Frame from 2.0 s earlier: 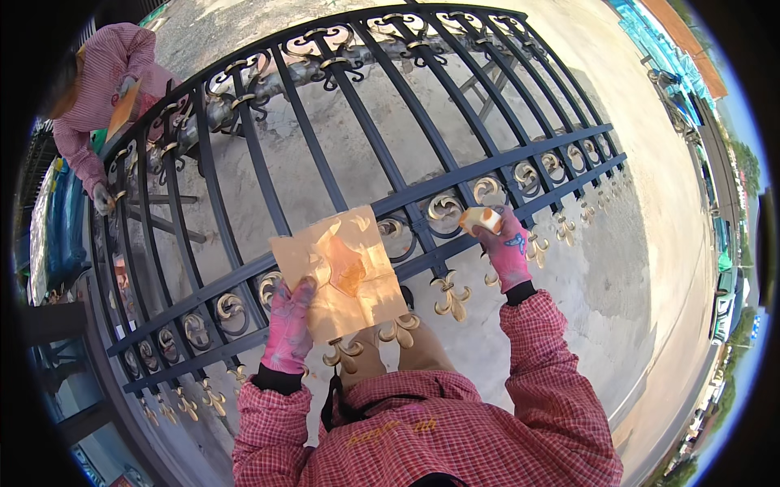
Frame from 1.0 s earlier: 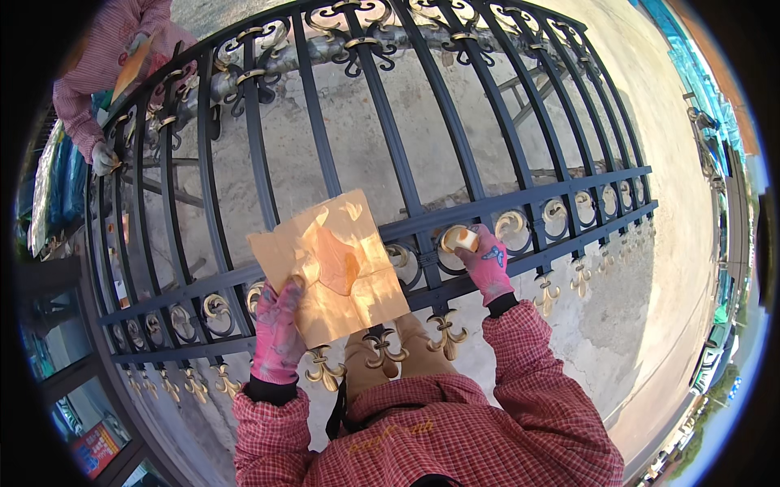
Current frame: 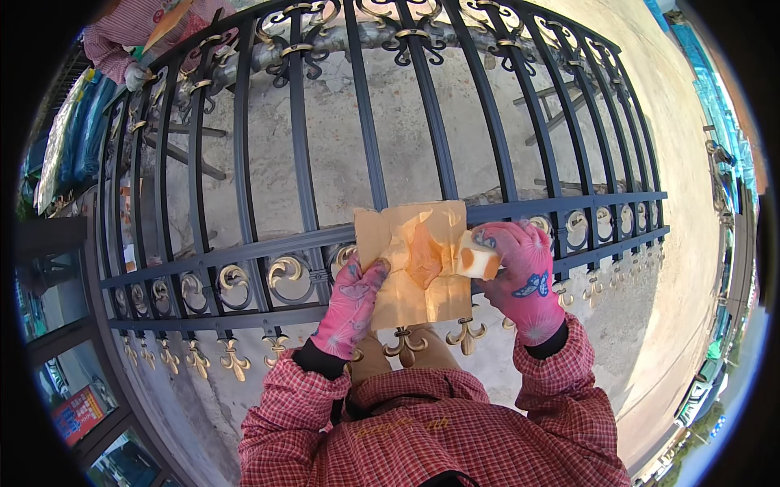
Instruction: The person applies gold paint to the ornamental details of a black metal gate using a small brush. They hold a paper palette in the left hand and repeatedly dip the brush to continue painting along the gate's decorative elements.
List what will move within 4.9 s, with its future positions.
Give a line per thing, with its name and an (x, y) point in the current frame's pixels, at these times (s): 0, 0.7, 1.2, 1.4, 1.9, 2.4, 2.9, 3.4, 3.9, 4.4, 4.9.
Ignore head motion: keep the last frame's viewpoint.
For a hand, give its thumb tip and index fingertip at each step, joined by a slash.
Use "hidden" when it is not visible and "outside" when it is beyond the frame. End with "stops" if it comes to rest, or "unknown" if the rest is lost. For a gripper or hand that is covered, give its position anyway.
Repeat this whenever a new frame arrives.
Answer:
brown cardboard paint palette: (414, 264) (396, 254) (394, 252) (393, 251) (390, 248) (386, 247) (385, 250) (395, 258) (375, 279) (316, 279) (317, 278)
white paint-stained sponge applicator: (475, 258) (499, 232) (498, 242) (489, 244) (502, 239) (533, 249) (509, 250) (513, 248) (426, 284) (440, 252) (439, 243)
left hand: (381, 267)/(388, 249) (364, 259)/(366, 241) (361, 257)/(363, 240) (359, 257)/(362, 241) (355, 256)/(359, 240) (352, 256)/(356, 241) (350, 259)/(352, 243) (362, 263)/(367, 242) (345, 284)/(348, 263) (285, 289)/(288, 272) (287, 288)/(289, 270)
right hand: (474, 275)/(478, 241) (491, 238)/(506, 229) (490, 247)/(504, 236) (485, 253)/(496, 238) (494, 246)/(508, 240) (526, 251)/(540, 244) (500, 254)/(515, 248) (502, 258)/(522, 233) (435, 294)/(434, 262) (438, 259)/(445, 237) (439, 254)/(446, 232)

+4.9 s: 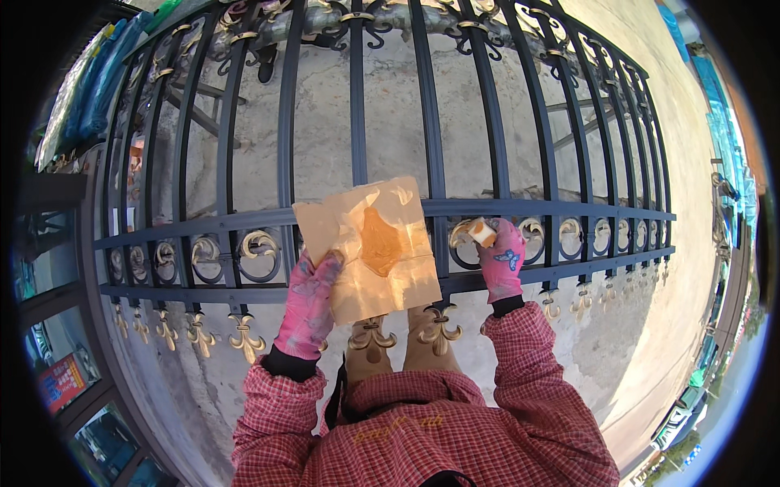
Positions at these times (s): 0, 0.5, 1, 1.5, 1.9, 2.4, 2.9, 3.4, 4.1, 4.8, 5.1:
brown cardboard paint palette: (369, 250) (366, 249) (365, 251) (369, 251) (366, 249) (361, 249) (376, 250) (403, 255) (379, 237) (380, 230) (382, 229)
white paint-stained sponge applicator: (479, 231) (469, 233) (464, 240) (469, 243) (461, 246) (465, 248) (496, 235) (467, 257) (476, 242) (480, 244) (487, 248)
left hand: (334, 258)/(337, 238) (331, 259)/(333, 239) (331, 261)/(333, 241) (335, 260)/(335, 238) (333, 255)/(335, 234) (325, 256)/(326, 234) (341, 257)/(343, 233) (367, 256)/(374, 236) (345, 238)/(351, 222) (343, 231)/(351, 214) (344, 232)/(353, 213)
right hand: (477, 242)/(487, 221) (471, 244)/(480, 222) (470, 250)/(469, 226) (474, 249)/(477, 229) (464, 258)/(463, 232) (469, 255)/(470, 234) (492, 242)/(507, 223) (463, 273)/(477, 237) (470, 245)/(490, 236) (472, 250)/(490, 242) (477, 250)/(496, 247)

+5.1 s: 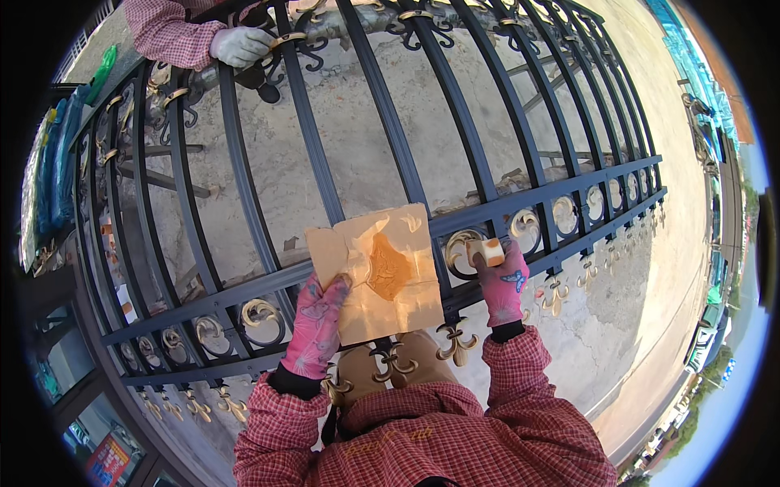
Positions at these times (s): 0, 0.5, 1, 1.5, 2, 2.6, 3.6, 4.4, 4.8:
brown cardboard paint palette: (378, 273) (382, 272) (394, 275) (390, 274) (381, 273) (376, 274) (352, 326) (285, 345) (286, 341)
white paint-stained sponge applicator: (486, 252) (493, 260) (474, 275) (507, 270) (488, 244) (487, 246) (403, 325) (424, 257) (405, 260)
left hand: (340, 287)/(344, 264) (347, 284)/(347, 262) (360, 281)/(363, 263) (355, 282)/(354, 257) (347, 283)/(344, 255) (342, 284)/(341, 258) (326, 339)/(319, 309) (260, 359)/(254, 336) (258, 358)/(254, 331)
right hand: (477, 256)/(496, 249) (484, 263)/(499, 257) (460, 291)/(485, 261) (494, 277)/(514, 260) (477, 248)/(496, 232) (472, 250)/(492, 233) (414, 329)/(401, 306) (416, 268)/(431, 249) (410, 270)/(410, 248)

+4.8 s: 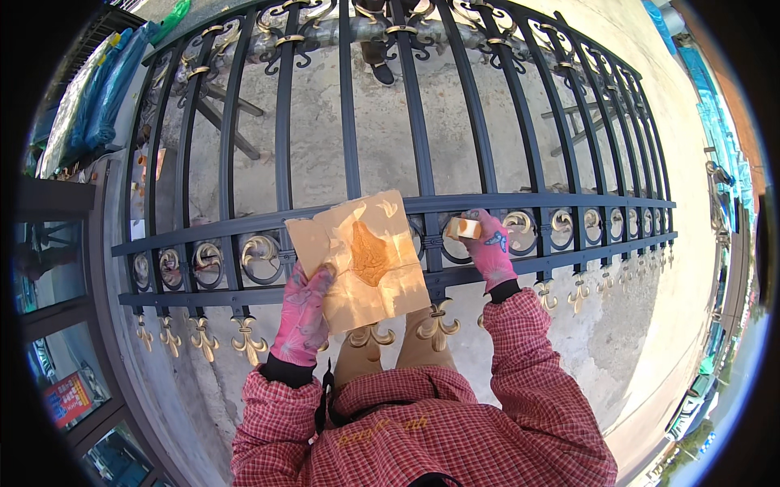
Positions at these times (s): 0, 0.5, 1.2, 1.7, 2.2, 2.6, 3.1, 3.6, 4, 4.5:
brown cardboard paint palette: (360, 261) (358, 258) (357, 257) (359, 255) (358, 253) (358, 255) (371, 266) (380, 254) (384, 239) (383, 228)
white paint-stained sponge applicator: (463, 229) (464, 228) (482, 229) (476, 226) (473, 227) (468, 239) (450, 264) (492, 258) (487, 234) (480, 238)
left hand: (327, 270)/(325, 247) (326, 269)/(324, 245) (326, 268)/(324, 245) (325, 264)/(325, 241) (325, 263)/(325, 240) (324, 265)/(323, 243) (341, 271)/(344, 245) (351, 260)/(349, 238) (350, 245)/(349, 226) (350, 233)/(352, 214)
right hand: (466, 239)/(470, 218) (466, 233)/(473, 215) (475, 233)/(489, 228) (470, 229)/(484, 223) (469, 234)/(482, 223) (467, 245)/(478, 229) (441, 279)/(457, 246) (480, 267)/(499, 236) (476, 238)/(495, 226) (470, 237)/(487, 231)

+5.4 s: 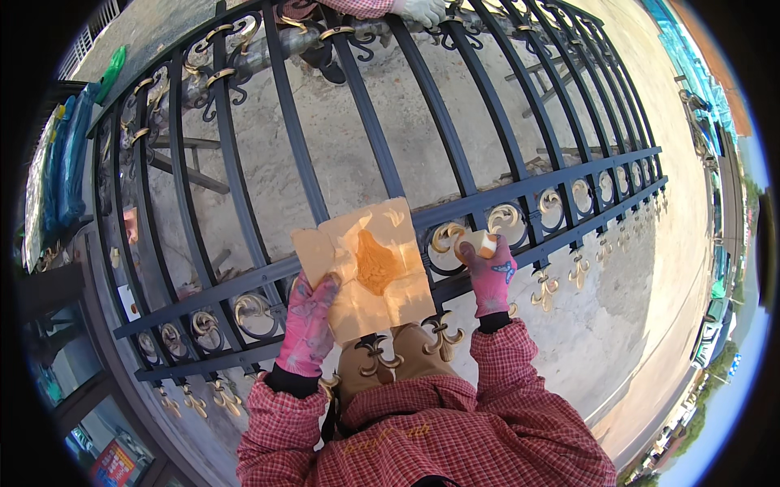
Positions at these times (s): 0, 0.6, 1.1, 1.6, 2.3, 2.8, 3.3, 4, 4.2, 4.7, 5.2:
brown cardboard paint palette: (364, 269) (338, 281) (320, 297) (316, 325) (285, 330) (275, 327) (270, 327) (268, 324) (268, 324) (271, 318) (281, 314)
white paint-stained sponge applicator: (478, 245) (514, 243) (472, 251) (370, 324) (387, 265) (392, 266) (399, 256) (402, 255) (409, 251) (399, 250) (427, 278)
left hand: (331, 283)/(330, 258) (308, 297)/(303, 272) (293, 312)/(289, 286) (290, 335)/(286, 308) (261, 349)/(254, 325) (255, 346)/(247, 323) (248, 344)/(244, 321) (246, 341)/(240, 317) (246, 341)/(240, 316) (246, 334)/(242, 310) (257, 328)/(254, 305)
right hand: (462, 245)/(481, 240) (504, 237)/(516, 232) (459, 256)/(477, 236) (372, 332)/(362, 305) (393, 273)/(391, 252) (402, 272)/(389, 253) (399, 266)/(400, 245) (395, 258)/(408, 247) (396, 259)/(414, 251) (388, 258)/(407, 247) (416, 284)/(431, 267)

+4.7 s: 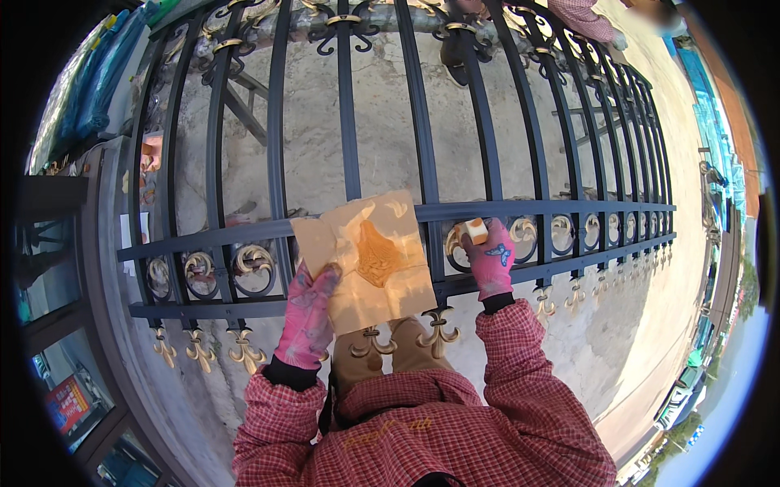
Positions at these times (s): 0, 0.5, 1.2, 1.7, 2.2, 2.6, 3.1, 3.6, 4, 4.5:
brown cardboard paint palette: (367, 262) (378, 260) (394, 268) (367, 259) (366, 255) (358, 255) (352, 267) (342, 306) (307, 300) (273, 290)
white paint-stained sponge applicator: (474, 231) (506, 258) (458, 282) (488, 244) (479, 244) (475, 239) (490, 260) (409, 307) (448, 271) (421, 240)
left hand: (332, 274)/(330, 247) (345, 270)/(344, 245) (361, 275)/(363, 248) (334, 267)/(332, 243) (332, 264)/(331, 239) (326, 265)/(324, 240) (316, 277)/(317, 250) (313, 318)/(308, 286) (279, 315)/(275, 288) (241, 306)/(243, 278)
right hand: (462, 237)/(482, 231) (497, 262)/(511, 250) (456, 293)/(470, 262) (477, 250)/(494, 242) (469, 248)/(488, 232) (463, 245)/(479, 225) (476, 268)/(497, 245) (406, 319)/(403, 288) (436, 280)/(453, 258) (414, 247)/(429, 233)

